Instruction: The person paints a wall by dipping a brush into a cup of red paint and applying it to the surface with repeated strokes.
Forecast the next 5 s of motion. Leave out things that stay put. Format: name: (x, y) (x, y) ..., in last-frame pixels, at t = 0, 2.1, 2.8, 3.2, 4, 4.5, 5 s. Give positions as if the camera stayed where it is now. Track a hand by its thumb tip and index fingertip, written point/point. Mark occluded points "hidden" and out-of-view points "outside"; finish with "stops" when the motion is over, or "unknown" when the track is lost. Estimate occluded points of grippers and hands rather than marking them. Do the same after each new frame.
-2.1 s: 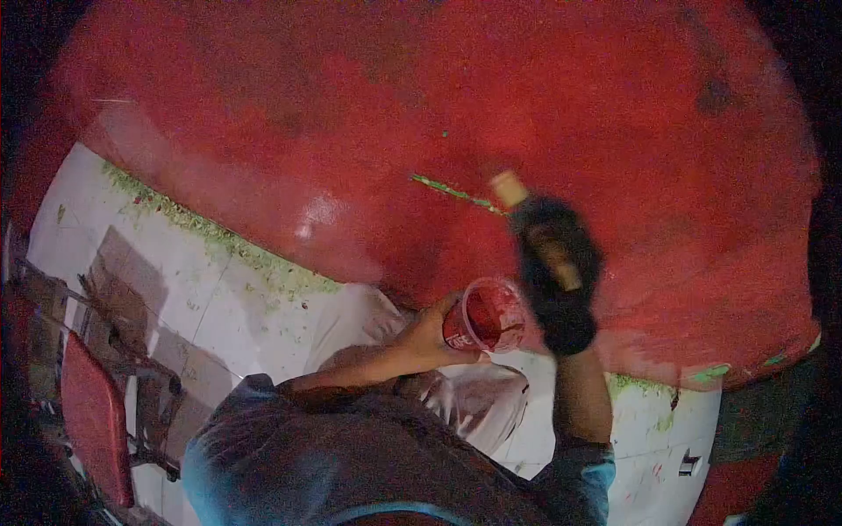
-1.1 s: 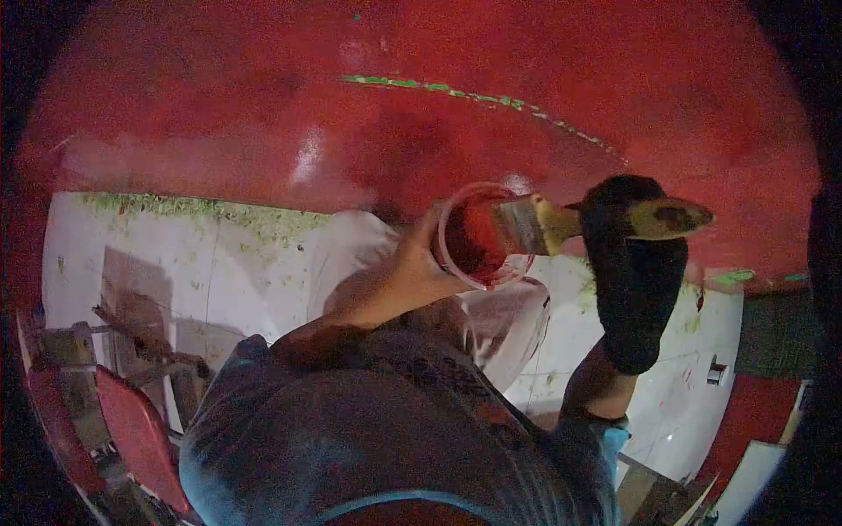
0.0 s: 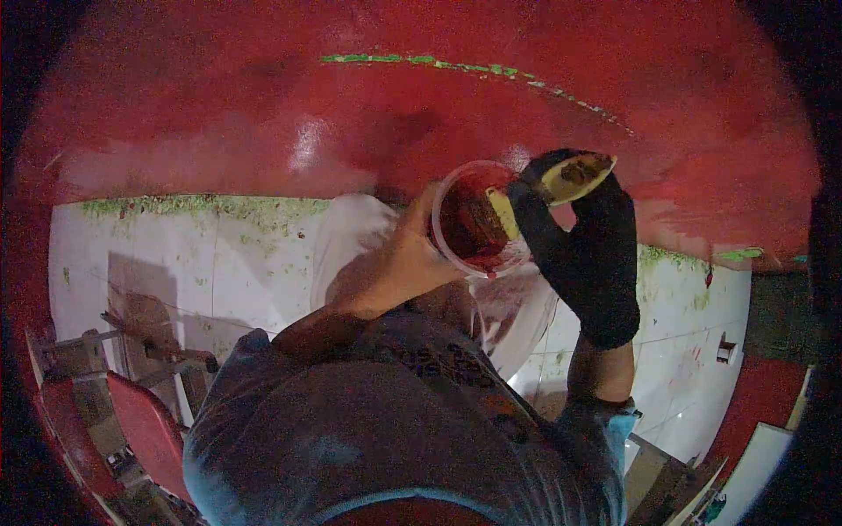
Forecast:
clear plastic cup of red paint: (479, 218) (408, 169) (425, 197) (413, 203) (379, 198) (390, 200) (412, 186)
wooden-handled paintbrush: (518, 203) (604, 213) (559, 193) (576, 172) (631, 201) (616, 193) (528, 188)
left hand: (492, 264)/(474, 183) (443, 200)/(401, 160) (450, 228)/(439, 188) (430, 244)/(429, 195) (395, 244)/(389, 186) (398, 226)/(394, 186) (422, 227)/(421, 161)
right hand: (518, 194)/(540, 182) (505, 212)/(504, 207) (562, 211)/(554, 208) (571, 196)/(581, 190) (627, 207)/(628, 207) (590, 193)/(606, 188) (570, 207)/(579, 190)

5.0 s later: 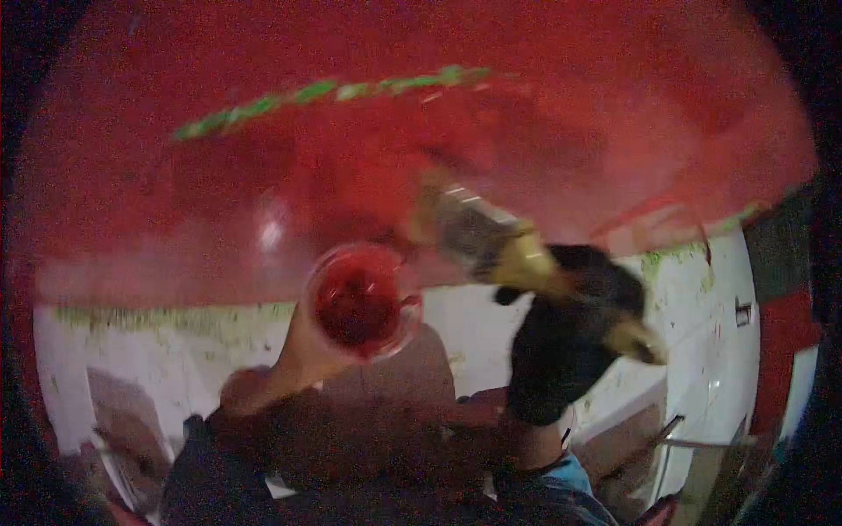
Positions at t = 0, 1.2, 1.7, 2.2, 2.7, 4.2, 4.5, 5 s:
clear plastic cup of red paint: (359, 301) (386, 327) (388, 327) (382, 319) (368, 302) (312, 276) (313, 279) (228, 281)
wooden-handled paintbrush: (537, 267) (403, 322) (407, 319) (431, 306) (459, 272) (495, 234) (573, 199) (382, 271)
left hand: (387, 362)/(365, 257) (401, 362)/(368, 285) (401, 360)/(366, 285) (393, 353)/(355, 280) (382, 338)/(340, 268) (355, 327)/(296, 248) (358, 332)/(290, 248) (286, 325)/(233, 269)
right hand: (615, 287)/(611, 247) (465, 310)/(475, 284) (465, 297)/(469, 274) (476, 282)/(475, 263) (485, 285)/(479, 245) (485, 267)/(501, 238) (592, 252)/(597, 227) (392, 319)/(392, 295)

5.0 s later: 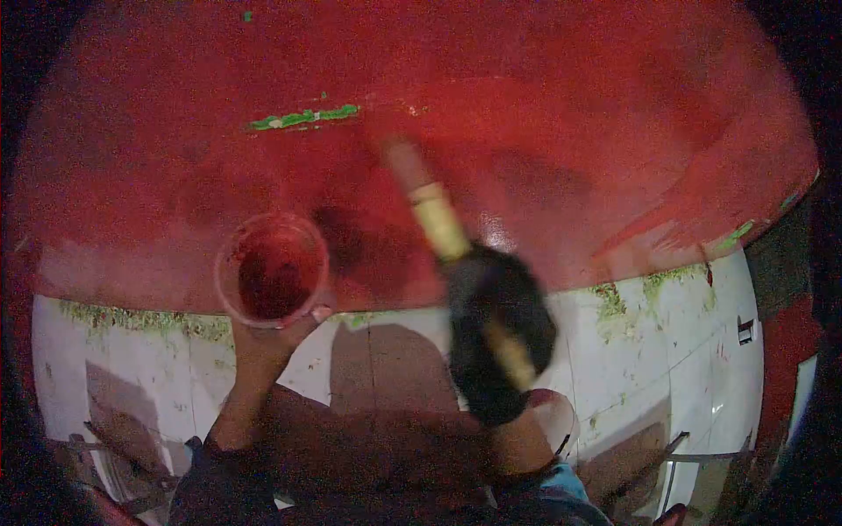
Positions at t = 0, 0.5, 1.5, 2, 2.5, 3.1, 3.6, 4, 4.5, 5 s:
clear plastic cup of red paint: (274, 270) (174, 281) (178, 278) (203, 274) (235, 275) (263, 283) (213, 260) (198, 268) (192, 268) (201, 264)
wooden-handled paintbrush: (450, 246) (351, 265) (349, 214) (434, 186) (563, 162) (728, 103) (466, 146) (486, 4) (238, 52) (313, 156)
left hand: (329, 315)/(278, 260) (225, 301)/(194, 279) (218, 302)/(180, 274) (245, 305)/(195, 270) (282, 313)/(221, 258) (313, 327)/(234, 255) (257, 291)/(193, 253) (235, 294)/(179, 258) (231, 297)/(177, 255) (239, 295)/(180, 251)
right hand: (458, 285)/(456, 267) (360, 313)/(355, 296) (334, 272)/(357, 266) (433, 249)/(435, 240) (562, 224)/(557, 204) (687, 155)/(675, 131) (455, 217)/(463, 195) (437, 170)/(430, 131) (245, 194)/(241, 150) (331, 242)/(324, 218)

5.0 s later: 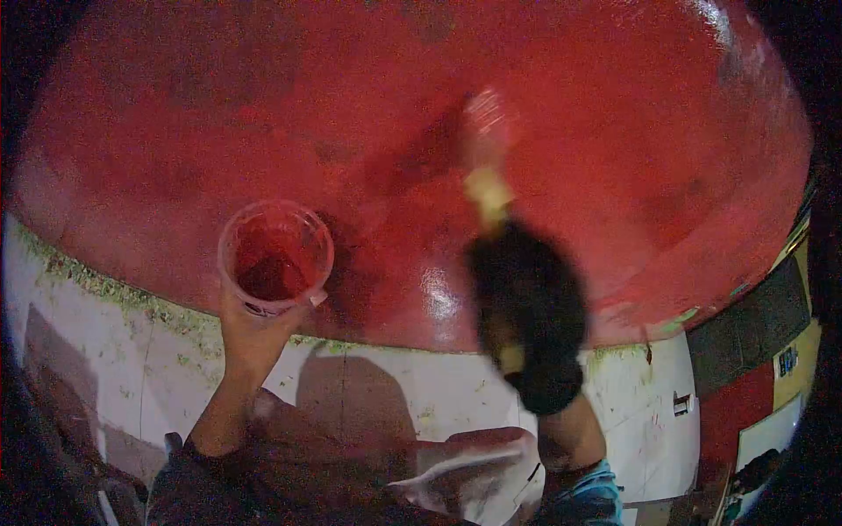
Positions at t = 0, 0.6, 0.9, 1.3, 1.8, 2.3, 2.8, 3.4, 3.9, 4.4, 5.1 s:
clear plastic cup of red paint: (276, 256) (289, 265) (291, 266) (301, 274) (309, 273) (327, 283) (362, 302) (369, 315) (368, 315) (359, 305) (360, 297)
wooden-handled paintbrush: (495, 217) (443, 189) (704, 28) (511, 152) (585, 33) (488, 244) (524, 261) (427, 286) (405, 289) (425, 285) (449, 279)
left hand: (318, 298)/(249, 235) (328, 310)/(257, 235) (329, 310)/(257, 238) (339, 318)/(272, 240) (341, 317)/(278, 244) (353, 332)/(302, 263) (392, 350)/(339, 275) (385, 355)/(345, 279) (384, 352)/(343, 273) (383, 343)/(342, 267) (388, 333)/(345, 263)
right hand: (495, 275)/(486, 258) (485, 250)/(471, 217) (675, 97)/(674, 66) (520, 215)/(515, 187) (553, 102)/(553, 81) (514, 275)/(509, 251) (581, 279)/(585, 256) (523, 267)/(522, 252) (487, 260)/(482, 252) unknown

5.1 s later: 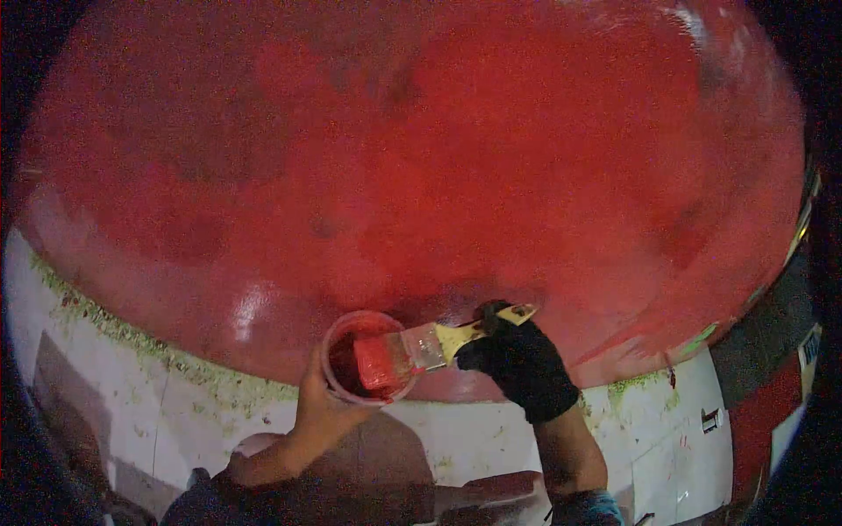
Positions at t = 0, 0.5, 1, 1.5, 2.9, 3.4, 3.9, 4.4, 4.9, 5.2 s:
clear plastic cup of red paint: (368, 359) (369, 356) (374, 350) (373, 353) (376, 369) (396, 387) (407, 399) stops
wooden-handled paintbrush: (454, 338) (451, 343) (457, 342) (452, 346) (457, 66) (258, 190) (245, 143) (337, 171) (325, 248) hidden
left hand: (397, 391)/(353, 327) (398, 396)/(351, 326) (403, 390)/(363, 324) (403, 395)/(364, 327) (395, 410)/(357, 350) (410, 432)/(377, 368) (418, 441)/(386, 374) (416, 447)/(385, 383) (421, 445)/(390, 381) (421, 443)/(392, 380)
right hand: (464, 364)/(474, 325) (459, 368)/(464, 336) (477, 341)/(466, 343) (466, 355)/(461, 348) (447, 101)/(439, 66) (295, 213)/(267, 172) (290, 138)/(263, 108) (398, 175)/(359, 128) (373, 274)/(335, 233) (711, 3)/outside

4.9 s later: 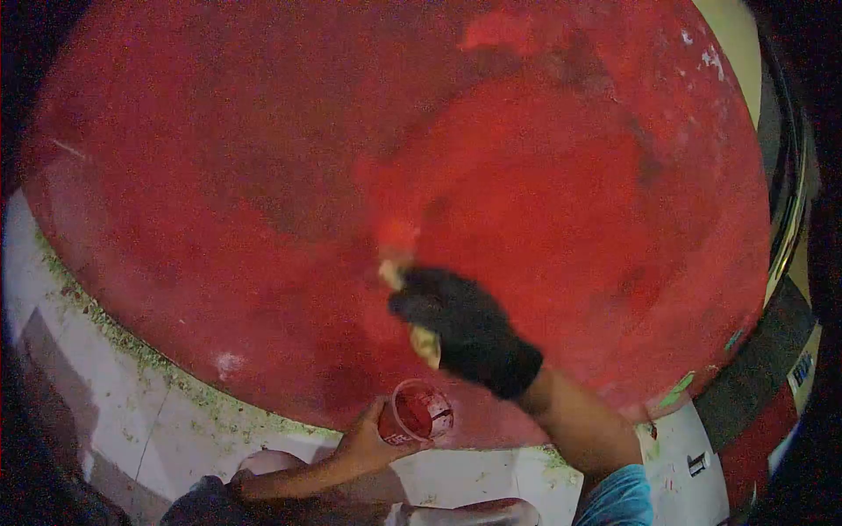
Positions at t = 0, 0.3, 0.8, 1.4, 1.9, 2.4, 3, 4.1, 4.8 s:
clear plastic cup of red paint: (414, 413) (413, 413) (414, 412) (413, 409) (416, 412) (430, 421) stops
wooden-handled paintbrush: (400, 287) (621, 135) (445, 357) (497, 380) (485, 398) (496, 401) (487, 400) (456, 405) (474, 394)
left hand: (424, 447)/(401, 400) (424, 446)/(401, 400) (425, 446)/(398, 394) (427, 438)/(396, 387) (427, 440)/(401, 391) (438, 447)/(415, 398) (442, 447)/(417, 398) (437, 445)/(417, 400) (438, 439)/(414, 397)
right hand: (427, 302)/(406, 279) (616, 157)/(608, 143) (447, 375)/(445, 360) (513, 369)/(515, 356) (497, 389)/(505, 376) (510, 403)/(512, 378) (502, 389)/(503, 382) (465, 401)/(468, 390) (492, 385)/(488, 380)

